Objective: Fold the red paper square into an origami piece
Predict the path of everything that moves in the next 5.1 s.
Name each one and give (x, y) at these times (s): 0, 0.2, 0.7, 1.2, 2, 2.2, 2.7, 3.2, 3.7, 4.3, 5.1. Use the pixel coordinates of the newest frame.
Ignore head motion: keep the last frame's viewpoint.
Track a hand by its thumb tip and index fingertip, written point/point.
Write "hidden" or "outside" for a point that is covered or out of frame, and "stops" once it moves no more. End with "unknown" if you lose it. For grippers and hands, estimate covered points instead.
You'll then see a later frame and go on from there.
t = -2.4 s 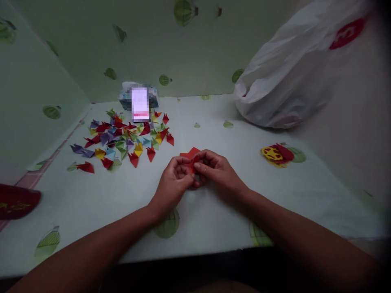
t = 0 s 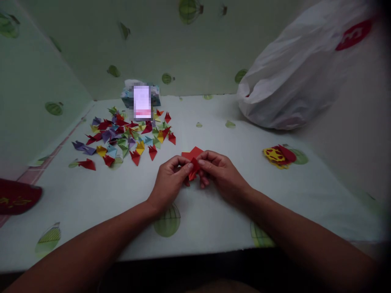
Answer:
left hand: (195, 163)/(192, 168) (195, 163)/(192, 168) (195, 164)/(192, 170) (195, 163)/(194, 169) (197, 163)/(193, 170) (197, 164)/(194, 170) (197, 162)/(194, 171) (198, 165)/(194, 171) (202, 172)/(199, 176) (193, 162)/(189, 165) (195, 164)/(191, 167)
right hand: (196, 161)/(198, 165) (194, 163)/(197, 165) (193, 167)/(198, 166) (193, 167)/(199, 168) (194, 166)/(201, 170) (194, 166)/(201, 170) (196, 163)/(201, 168) (196, 165)/(202, 171) (197, 165)/(203, 171) (192, 167)/(200, 171) (193, 171)/(200, 173)

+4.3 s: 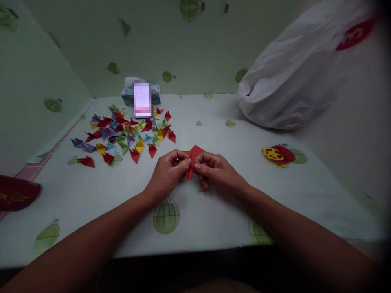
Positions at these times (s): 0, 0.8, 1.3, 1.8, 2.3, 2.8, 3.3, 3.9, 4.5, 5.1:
left hand: (193, 160)/(188, 163) (195, 162)/(190, 165) (194, 165)/(190, 158) (193, 164)/(192, 155) (192, 166)/(195, 153) (188, 163)/(195, 149) (192, 161)/(186, 143) (196, 162)/(194, 160) (195, 162)/(192, 164) (197, 162)/(194, 164)
right hand: (192, 165)/(199, 169) (192, 169)/(199, 171) (194, 167)/(201, 168) (196, 162)/(203, 164) (193, 164)/(203, 167) (199, 156)/(199, 155) (197, 160)/(199, 162) (197, 158)/(198, 162) (194, 161)/(200, 168) (197, 161)/(201, 167)

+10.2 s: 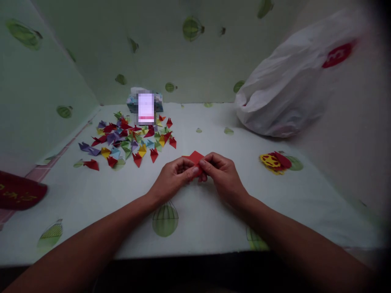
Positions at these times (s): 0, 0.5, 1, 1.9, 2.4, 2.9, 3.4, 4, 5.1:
left hand: (200, 169)/(197, 169) (190, 160)/(189, 165) (192, 161)/(189, 169) (193, 161)/(189, 174) (195, 163)/(190, 172) (195, 161)/(192, 172) (196, 165)/(192, 173) (200, 176)/(192, 181) (194, 165)/(188, 171)
right hand: (198, 161)/(201, 169) (198, 161)/(204, 168) (192, 169)/(200, 174) (192, 171)/(199, 177) (195, 164)/(199, 172) (196, 164)/(202, 172) (194, 166)/(202, 174) (195, 163)/(202, 178) (197, 161)/(204, 169)

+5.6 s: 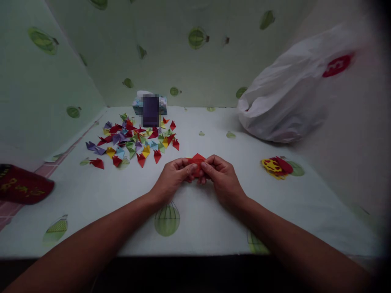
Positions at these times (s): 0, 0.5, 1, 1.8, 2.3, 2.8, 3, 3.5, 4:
left hand: (197, 163)/(194, 169) (199, 167)/(196, 170) (198, 166)/(196, 172) (198, 168)/(196, 173) (199, 172)/(196, 178) (203, 178)/(197, 185) (203, 177)/(195, 184) (203, 173)/(196, 181) (198, 169)/(190, 178)
right hand: (200, 163)/(204, 170) (200, 163)/(202, 171) (198, 165)/(202, 174) (196, 166)/(200, 175) (196, 166)/(201, 177) (198, 166)/(208, 178) (199, 163)/(205, 175) (202, 160)/(208, 173) (206, 157)/(210, 168)

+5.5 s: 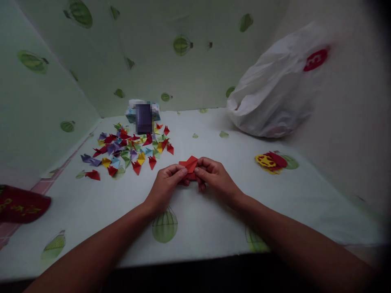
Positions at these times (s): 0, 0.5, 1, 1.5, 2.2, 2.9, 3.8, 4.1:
left hand: (189, 169)/(189, 176) (192, 171)/(190, 176) (189, 170)/(187, 175) (195, 174)/(193, 178) (191, 170)/(189, 175) (193, 173)/(190, 180) stops
right hand: (192, 168)/(193, 171) (190, 170)/(196, 176) (190, 169)/(196, 175) (191, 167)/(198, 173) (191, 168)/(196, 174) (191, 170)/(197, 179) (191, 167)/(196, 175) (192, 166)/(196, 173)

